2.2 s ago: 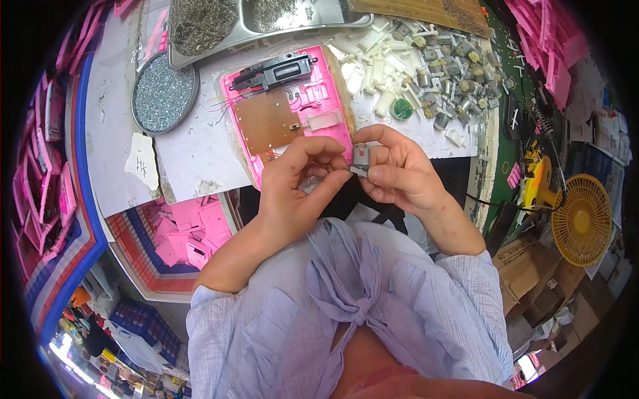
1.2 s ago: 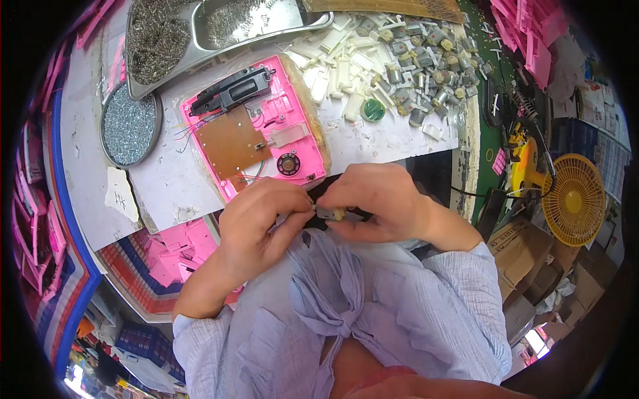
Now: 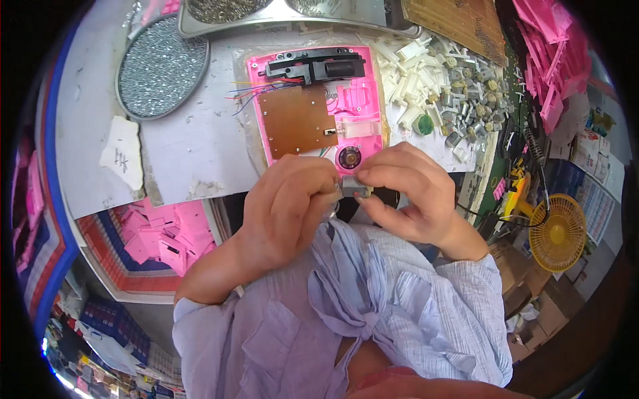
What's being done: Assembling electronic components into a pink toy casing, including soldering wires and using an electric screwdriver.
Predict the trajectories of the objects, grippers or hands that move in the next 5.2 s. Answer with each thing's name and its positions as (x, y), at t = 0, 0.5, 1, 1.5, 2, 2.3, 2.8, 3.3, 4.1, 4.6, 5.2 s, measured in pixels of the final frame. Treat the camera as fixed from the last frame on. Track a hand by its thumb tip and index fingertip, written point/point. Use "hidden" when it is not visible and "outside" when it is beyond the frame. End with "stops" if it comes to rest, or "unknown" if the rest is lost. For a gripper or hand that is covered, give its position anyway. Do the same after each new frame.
small silver motor: (353, 188) (355, 184) (358, 182) (355, 191) (387, 158) (403, 114) (354, 100) (354, 96) hidden hidden (357, 96)
bunch of thin coloured wires: (250, 93) (250, 93) (250, 93) (250, 93) (250, 93) (250, 93) (273, 97) (297, 102) (286, 114) (352, 104) (356, 99)
left hand: (332, 191)/(328, 182) (337, 191)/(335, 185) (335, 184)/(334, 177) (336, 197)/(332, 191) (335, 164)/(332, 145) (351, 138)/(355, 125) (300, 133)/(297, 105) (294, 136)/(293, 130) (261, 131)/(257, 120) (334, 108)/(344, 95) (335, 105)/(341, 96)
right hand: (361, 195)/(364, 173) (364, 196)/(374, 182) (366, 191)/(377, 179) (367, 199)/(379, 194) (392, 169)/(408, 157) (406, 130)/(419, 108) (368, 107)/(369, 88) (368, 104)/(365, 84) (317, 108)/(316, 96) (358, 106)/(359, 96) (354, 112)/(361, 104)

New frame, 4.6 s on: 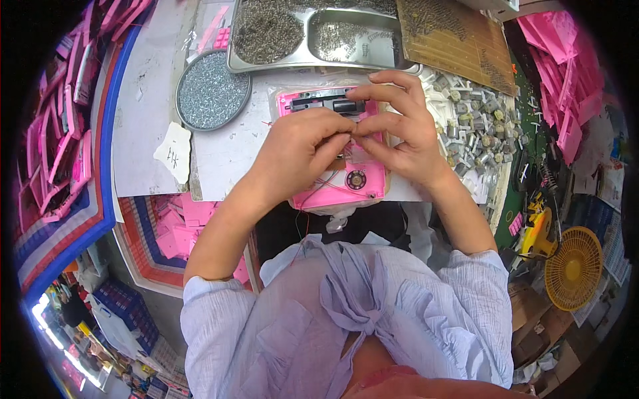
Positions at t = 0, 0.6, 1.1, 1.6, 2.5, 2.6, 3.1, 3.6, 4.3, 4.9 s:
black soldering iron: (554, 204) (554, 204) (554, 204) (555, 210) (440, 174) (438, 173) (440, 179) (447, 178) (441, 167) (432, 168)
bunch of thin coloured wires: (352, 134) (358, 131) (356, 127) (356, 126) (357, 127) (357, 127) (357, 127) (347, 122) hidden hidden
right hand: (363, 137)/(360, 128) (362, 142)/(363, 135) (523, 191)/(530, 184) (558, 211)/(551, 205) (417, 182)/(428, 165) (414, 182)/(426, 164) (417, 184)/(428, 167) (424, 183)/(437, 166) (411, 173)/(425, 157) (405, 176)/(419, 159)

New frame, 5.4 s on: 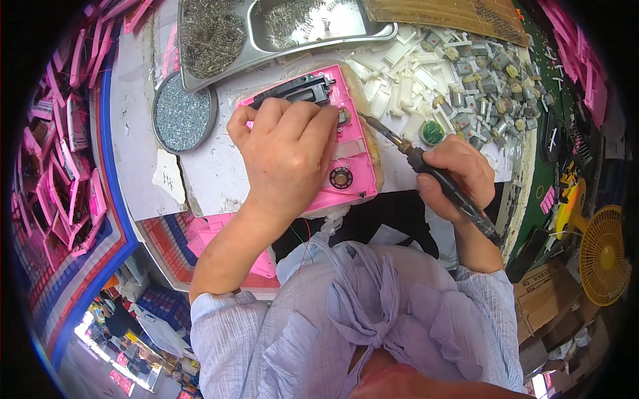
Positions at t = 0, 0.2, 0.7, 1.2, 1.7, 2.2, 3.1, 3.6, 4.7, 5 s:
black soldering iron: (433, 173) (447, 168) (438, 162) (400, 129) (328, 101) (349, 91) (401, 99) (395, 150) (386, 162) (387, 161)
bunch of thin coloured wires: hidden (290, 124) (281, 121) (295, 120) (295, 120) (300, 116) (304, 120) (301, 121) stops
left hand: (328, 126)/(332, 112) (281, 136)/(266, 111) (261, 138)/(254, 131) (287, 130)/(278, 119) (292, 130)/(291, 122) (298, 125)/(291, 120) (299, 126)/(288, 126) (291, 123)/(282, 123) stops
right hand: (416, 174)/(430, 153) (430, 170)/(446, 149) (424, 166)/(441, 142) (365, 146)/(371, 103) (304, 118)/(295, 73) (309, 117)/(308, 59) (361, 108)/(371, 59) (378, 158)/(383, 123) (376, 159)/(357, 156) (377, 159)/(362, 155)

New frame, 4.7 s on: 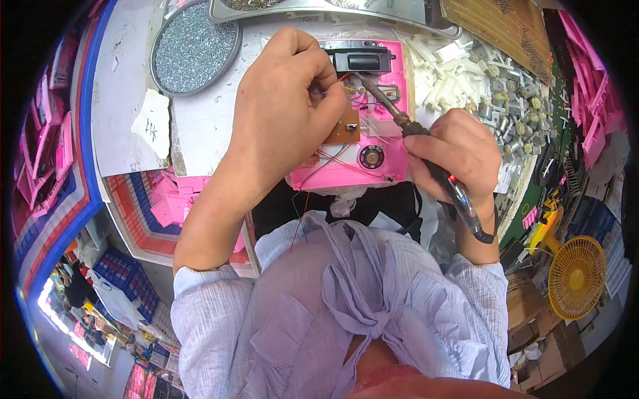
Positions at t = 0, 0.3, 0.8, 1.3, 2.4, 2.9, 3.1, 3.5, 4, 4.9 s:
black soldering iron: (427, 152) (429, 151) (439, 149) (430, 145) (438, 149) (453, 155) (470, 158) (475, 142) (471, 192) (453, 190)
left hand: (332, 86)/(320, 81) (332, 86)/(321, 83) (335, 86)/(323, 83) (333, 79)/(322, 79) (333, 79)/(322, 80) (334, 83)/(320, 78) (340, 100)/(331, 85) (370, 130)/(373, 123) (357, 143)/(365, 133) (361, 144)/(363, 134)
right hand: (411, 146)/(408, 139) (413, 146)/(414, 139) (422, 144)/(422, 134) (415, 138)/(412, 124) (425, 146)/(423, 133) (439, 150)/(443, 138) (454, 153)/(462, 140) (441, 148)/(457, 120) (459, 188)/(459, 172) (434, 185)/(435, 172)

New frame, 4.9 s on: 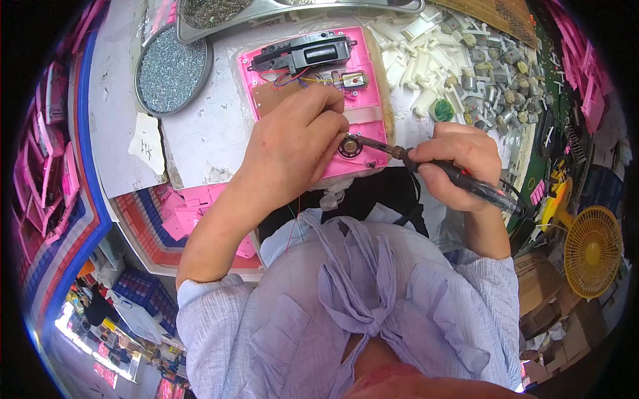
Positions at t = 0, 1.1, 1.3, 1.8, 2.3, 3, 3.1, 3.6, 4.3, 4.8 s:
black soldering iron: (439, 169) (456, 176) (451, 176) (445, 169) (491, 175) (504, 165) (502, 163) (557, 180) (581, 177) (582, 180)
left hand: (339, 135)/(339, 125) (335, 140)/(344, 129) (332, 143)/(345, 129) (336, 145)/(339, 133) (329, 144)/(343, 130) (341, 132)/(344, 117) (330, 96)/(329, 82) (322, 113)/(334, 93) (306, 137)/(323, 125) (303, 143)/(310, 132)
right hand: (419, 167)/(416, 152) (439, 177)/(441, 160) (429, 175)/(428, 158) (421, 167)/(421, 152) (487, 172)/(485, 150) (493, 165)/(490, 141) (493, 163)/(490, 139) (560, 184)/(560, 173) (586, 173)/(583, 171) (373, 163)/(386, 146)

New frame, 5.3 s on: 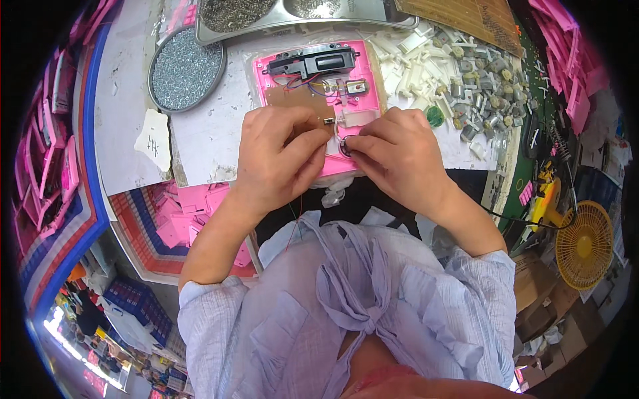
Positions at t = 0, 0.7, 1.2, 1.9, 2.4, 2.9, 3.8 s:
pink plastic back cover: hidden hidden hidden hidden (331, 59) (329, 90) (321, 109)
left hand: (318, 150)/(325, 136) (336, 109)/(347, 88) (328, 103)/(335, 86) (347, 72)/(352, 55) (361, 37)/(364, 46) (307, 137)/(261, 78) (298, 162)/(266, 111)
right hand: (357, 158)/(354, 146) (363, 90)/(377, 86) (338, 117)/(345, 113) unknown

